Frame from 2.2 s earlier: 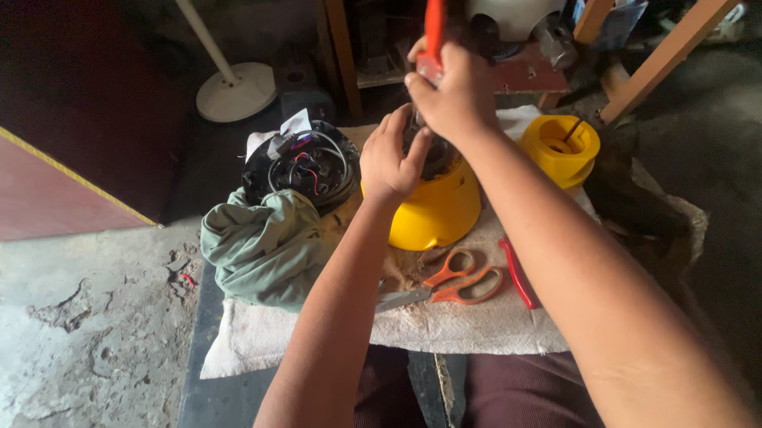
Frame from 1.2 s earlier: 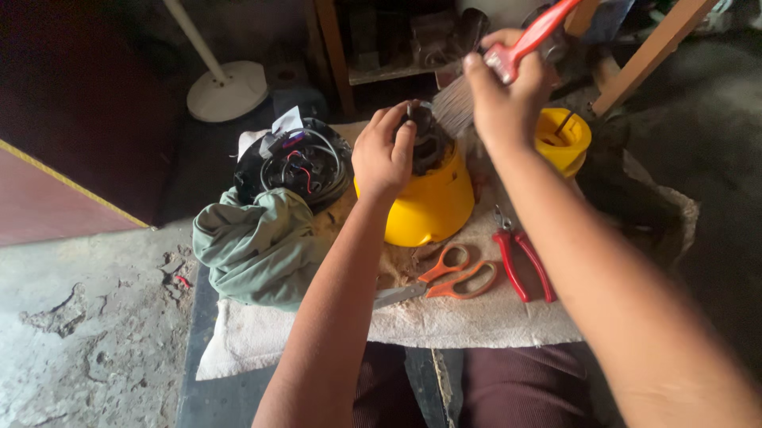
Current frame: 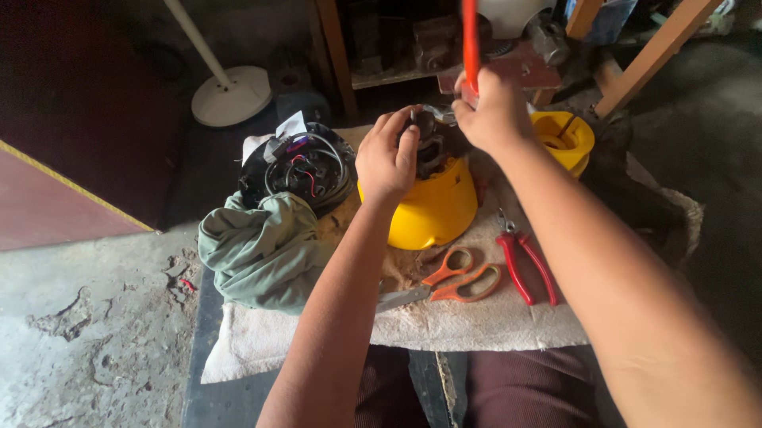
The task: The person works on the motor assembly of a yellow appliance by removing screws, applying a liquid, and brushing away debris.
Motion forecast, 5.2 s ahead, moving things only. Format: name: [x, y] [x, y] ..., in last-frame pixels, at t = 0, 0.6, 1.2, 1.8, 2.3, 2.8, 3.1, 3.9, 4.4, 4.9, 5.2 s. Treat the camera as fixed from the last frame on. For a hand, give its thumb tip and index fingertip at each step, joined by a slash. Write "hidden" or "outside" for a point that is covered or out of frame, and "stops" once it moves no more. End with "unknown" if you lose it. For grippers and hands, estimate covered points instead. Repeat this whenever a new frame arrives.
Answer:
red-handled paintbrush: [472, 78] [459, 72] [486, 56] [450, 72] [443, 69] [511, 118] [483, 140] [464, 131] stops
silver ring wrench: hidden hidden hidden hidden hidden hidden hidden [507, 130] [525, 145] [443, 155] [440, 160]
right hand: [454, 103]/[462, 87] [452, 86]/[455, 72] [458, 70]/[469, 58] [437, 94]/[443, 79] [435, 100]/[439, 82] [509, 141]/[524, 104] [510, 171]/[508, 147] [510, 105]/[500, 120] [436, 151]/[457, 159] [434, 156]/[457, 167] [437, 154]/[459, 169]

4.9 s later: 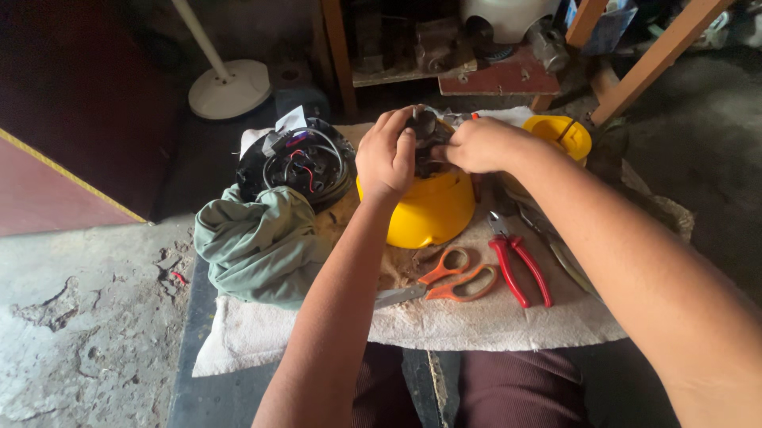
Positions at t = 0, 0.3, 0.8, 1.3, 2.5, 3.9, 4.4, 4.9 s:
yellow appliance base with motor: [429, 191] [428, 192] [428, 191] [428, 191] [422, 189] [419, 179] stops
silver ring wrench: [443, 155] [440, 160] [457, 168] [470, 174] [451, 219] [451, 106] stops
left hand: [408, 131]/[413, 109] [421, 129]/[413, 111] [423, 128]/[416, 109] [424, 129]/[414, 110] [423, 131]/[414, 111] [446, 179]/[365, 129] [446, 195]/[364, 139] [429, 194]/[378, 136]
right hand: [434, 155]/[456, 167] [436, 154]/[457, 169] [458, 165]/[470, 189] [453, 163]/[469, 188] [430, 181]/[431, 211] [450, 125]/[432, 108] [441, 122]/[434, 108] [450, 126]/[435, 109]

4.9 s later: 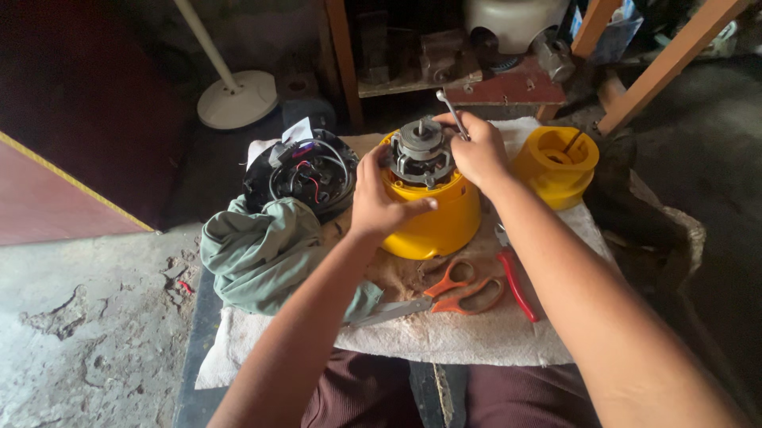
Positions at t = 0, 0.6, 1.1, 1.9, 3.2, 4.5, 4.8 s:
silver ring wrench: [458, 120] [460, 156] [472, 110] [479, 143] [468, 108] [434, 173] [435, 168]
left hand: [432, 205]/[382, 147] [394, 140]/[395, 131] [396, 139]/[386, 134] [397, 144]/[401, 126] [389, 157]/[382, 146] [401, 177]/[389, 129] [421, 188]/[386, 127]
right hand: [454, 138]/[439, 121] [440, 161]/[459, 153] [457, 128]/[458, 111] [453, 153]/[463, 136] [447, 129]/[450, 119] [429, 168]/[458, 201] [428, 162]/[456, 193]

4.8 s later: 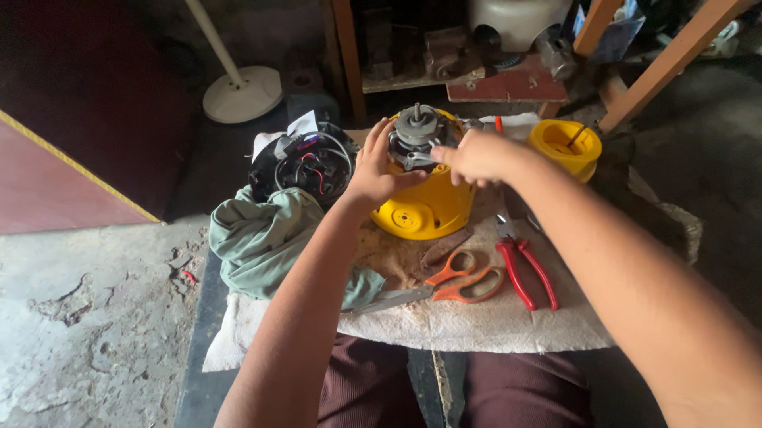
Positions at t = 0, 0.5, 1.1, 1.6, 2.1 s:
silver ring wrench: [438, 159] [437, 160] [450, 170] [450, 197] [412, 213]
left hand: [424, 178]/[390, 119] [429, 193]/[390, 119] [433, 193]/[393, 121] [435, 186]/[392, 122] [417, 177]/[395, 126]
right hand: [432, 153]/[459, 184] [431, 148]/[468, 183] [453, 165]/[487, 199] [437, 180]/[448, 217] [407, 190]/[405, 231]

